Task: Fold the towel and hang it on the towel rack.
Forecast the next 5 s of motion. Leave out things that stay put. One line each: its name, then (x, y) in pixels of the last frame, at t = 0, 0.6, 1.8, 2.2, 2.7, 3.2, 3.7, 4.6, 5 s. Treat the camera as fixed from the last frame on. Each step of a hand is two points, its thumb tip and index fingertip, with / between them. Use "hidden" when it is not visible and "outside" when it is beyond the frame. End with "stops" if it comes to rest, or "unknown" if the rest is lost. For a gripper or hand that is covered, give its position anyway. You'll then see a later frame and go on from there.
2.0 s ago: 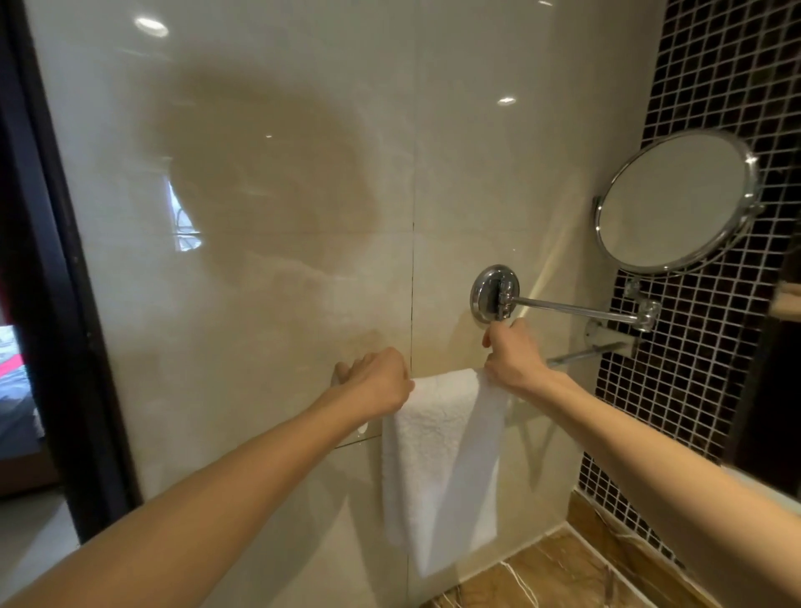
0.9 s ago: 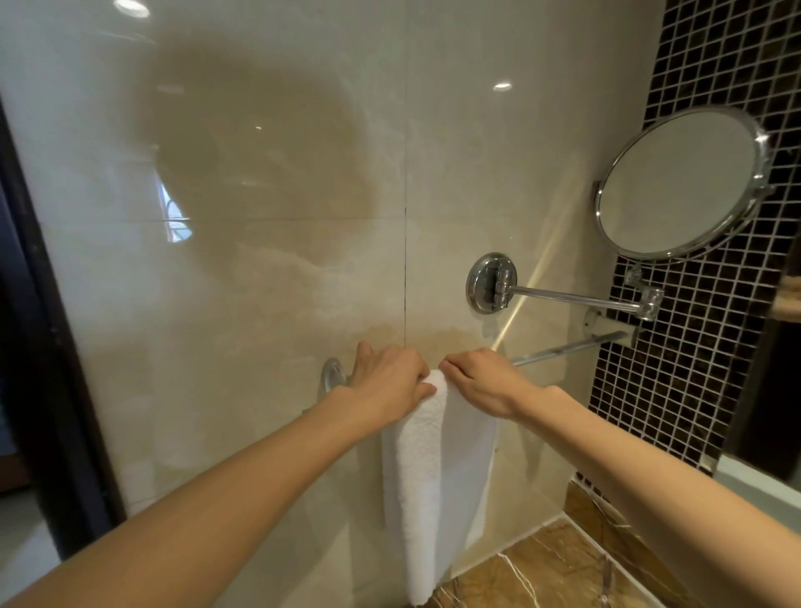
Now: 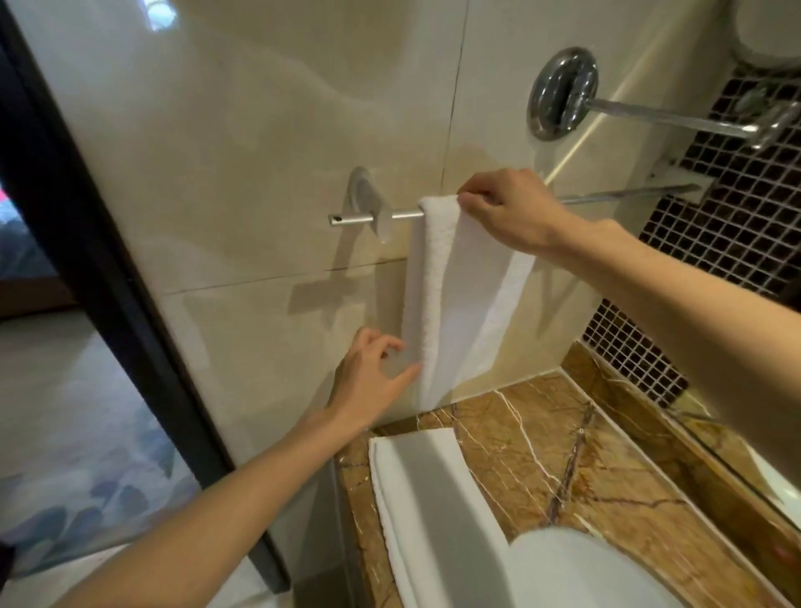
white hand towel: (458, 298) (466, 301) (475, 301) (473, 297) (473, 297) (473, 300) (475, 294) (546, 290) (585, 281)
left hand: (420, 364)/(406, 348) (436, 399)/(427, 399) (432, 432)/(420, 419) (436, 425)/(422, 416) (431, 425)/(430, 422) (425, 421)/(425, 421) (431, 410)/(431, 410) (502, 384)/(501, 382) (536, 372)/(536, 372)
right hand: (463, 190)/(456, 194) (461, 184)/(456, 195) (460, 181)/(468, 204) (460, 181)/(468, 204) (460, 182)/(469, 206) (460, 182)/(465, 205) (474, 181)/(480, 201) (579, 179)/(573, 196) (624, 179)/(616, 199)

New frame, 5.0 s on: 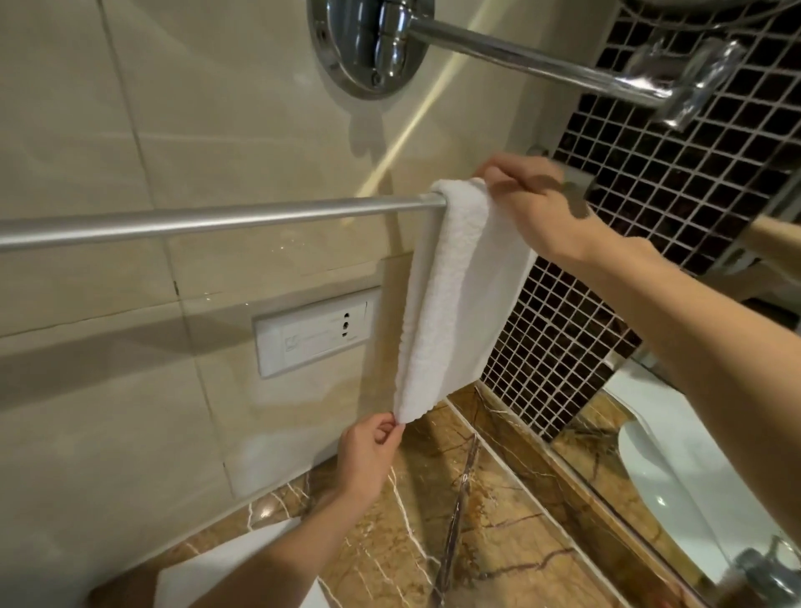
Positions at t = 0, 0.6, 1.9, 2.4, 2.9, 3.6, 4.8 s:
white hand towel: (458, 298) (482, 287) (447, 372) stops
white hand towel: (206, 570) (206, 570) (206, 570) (206, 570) (206, 570) outside outside
left hand: (402, 427)/(402, 430) (423, 412)/(423, 413) (336, 543)/(341, 514) outside outside outside outside
right hand: (486, 170)/(480, 201) (514, 169)/(504, 198) (431, 497)/(442, 443) outside outside outside outside

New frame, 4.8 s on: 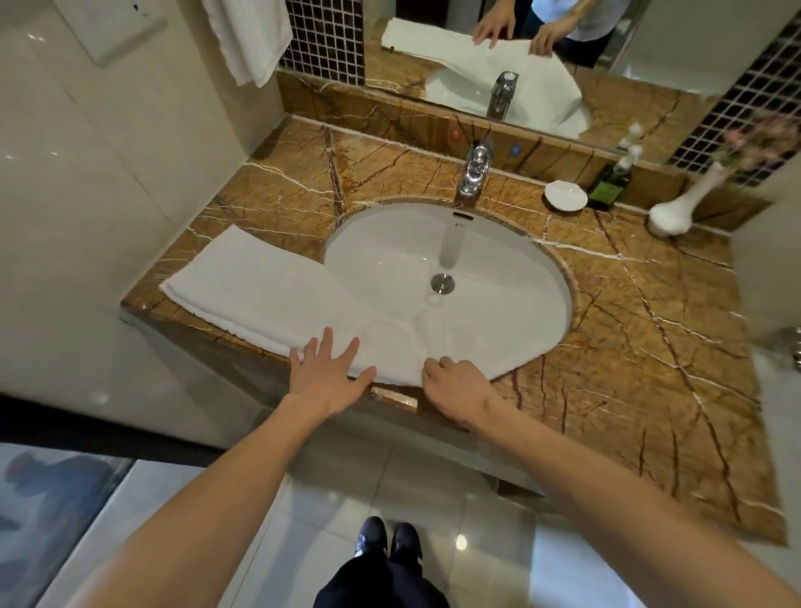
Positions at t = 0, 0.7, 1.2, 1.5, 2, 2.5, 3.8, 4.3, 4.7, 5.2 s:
white hand towel: (344, 328) (358, 334) (360, 340) (354, 335) (371, 334) (374, 337) (360, 341) (360, 341) (354, 331) (353, 323)
left hand: (373, 365)/(355, 334) (379, 336)/(349, 304) (376, 335)/(349, 303) (378, 335)/(350, 303) (376, 333)/(351, 305) (382, 324)/(355, 295) (353, 318)/(337, 291) (312, 338)/(301, 337) (328, 347)/(320, 357) (330, 348)/(332, 355)
right hand: (441, 378)/(435, 371) (427, 363)/(434, 377) (511, 349)/(523, 348) (515, 354)/(523, 347) (537, 408)/(537, 370) (478, 357)/(489, 330) (472, 353)/(482, 332) (355, 285)/(357, 280) (351, 288)/(355, 285) (360, 290)/(368, 296)

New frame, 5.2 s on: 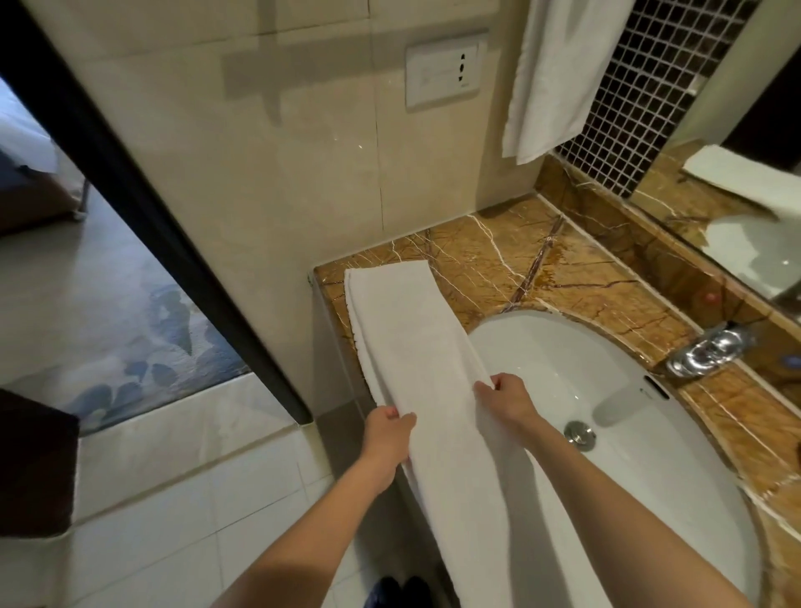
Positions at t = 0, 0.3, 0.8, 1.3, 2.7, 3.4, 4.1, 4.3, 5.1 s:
white hand towel: (444, 414) (451, 392) (455, 373) (451, 172) outside outside outside outside outside
left hand: (412, 416)/(410, 423) (416, 390)/(416, 389) (406, 296)/(413, 291) (413, 25)/(425, 35) outside outside outside outside outside
right hand: (479, 385)/(482, 395) (482, 360)/(487, 371) (509, 274)/(513, 288) (584, 22)/(578, 41) outside outside outside outside outside

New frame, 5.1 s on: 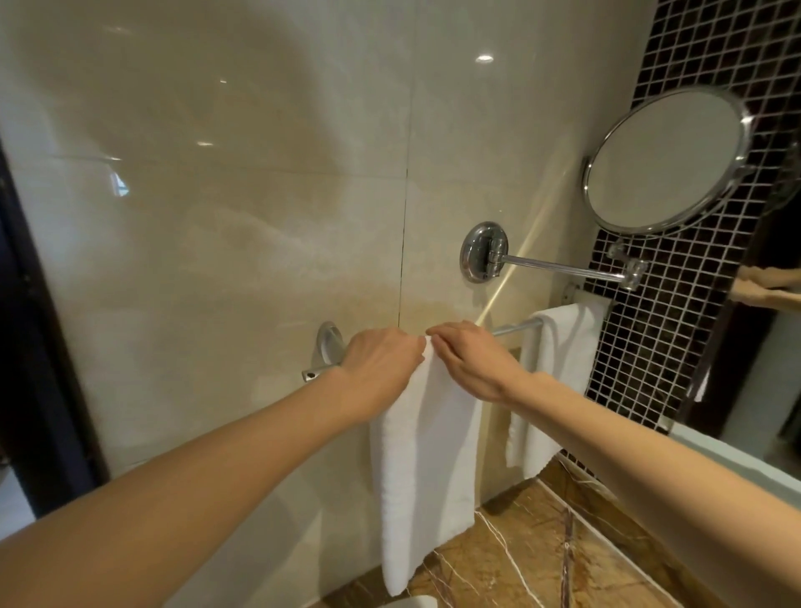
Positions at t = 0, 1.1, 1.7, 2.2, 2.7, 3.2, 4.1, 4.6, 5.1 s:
white hand towel: (428, 451) (430, 440) (434, 445) (425, 437) (427, 429) stops
left hand: (425, 346)/(417, 341) (415, 340)/(400, 349) (415, 424)/(422, 408) (417, 506)/(390, 479) (412, 532)/(395, 533) (402, 564)/(396, 565) (393, 552)/(369, 559) (402, 560)/(394, 556) (397, 565)/(391, 565)
right hand: (434, 334)/(436, 347) (442, 331)/(438, 345) (412, 341)/(405, 335) (401, 333)/(397, 323) (397, 335)/(420, 361) (398, 336)/(413, 356) (397, 333)/(406, 344) stops

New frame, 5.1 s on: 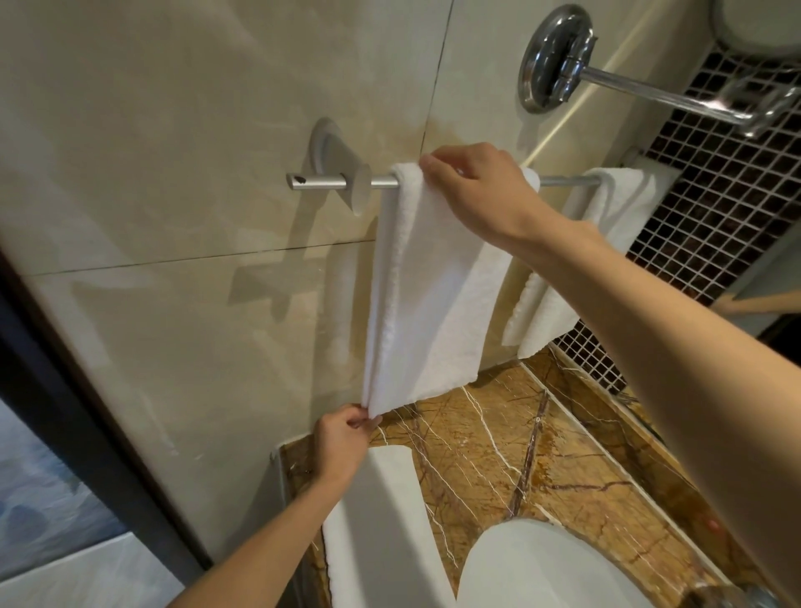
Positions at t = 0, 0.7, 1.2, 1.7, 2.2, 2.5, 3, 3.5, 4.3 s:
white hand towel: (436, 288) (432, 287) (458, 283) (489, 281) (495, 280) (492, 278) (496, 272) stops
left hand: (380, 419)/(374, 419) (379, 411)/(370, 405) (402, 402)/(396, 396) (436, 392)/(429, 387) (444, 388)/(436, 384) (442, 388)/(434, 376) (434, 419)/(428, 411) (409, 506)/(399, 488) outside
right hand: (424, 149)/(430, 178) (429, 152)/(433, 181) (467, 157)/(469, 186) (513, 161)/(520, 190) (524, 161)/(520, 186) (530, 170)/(517, 173) (530, 289)/(533, 241) (499, 476)/(498, 426) outside

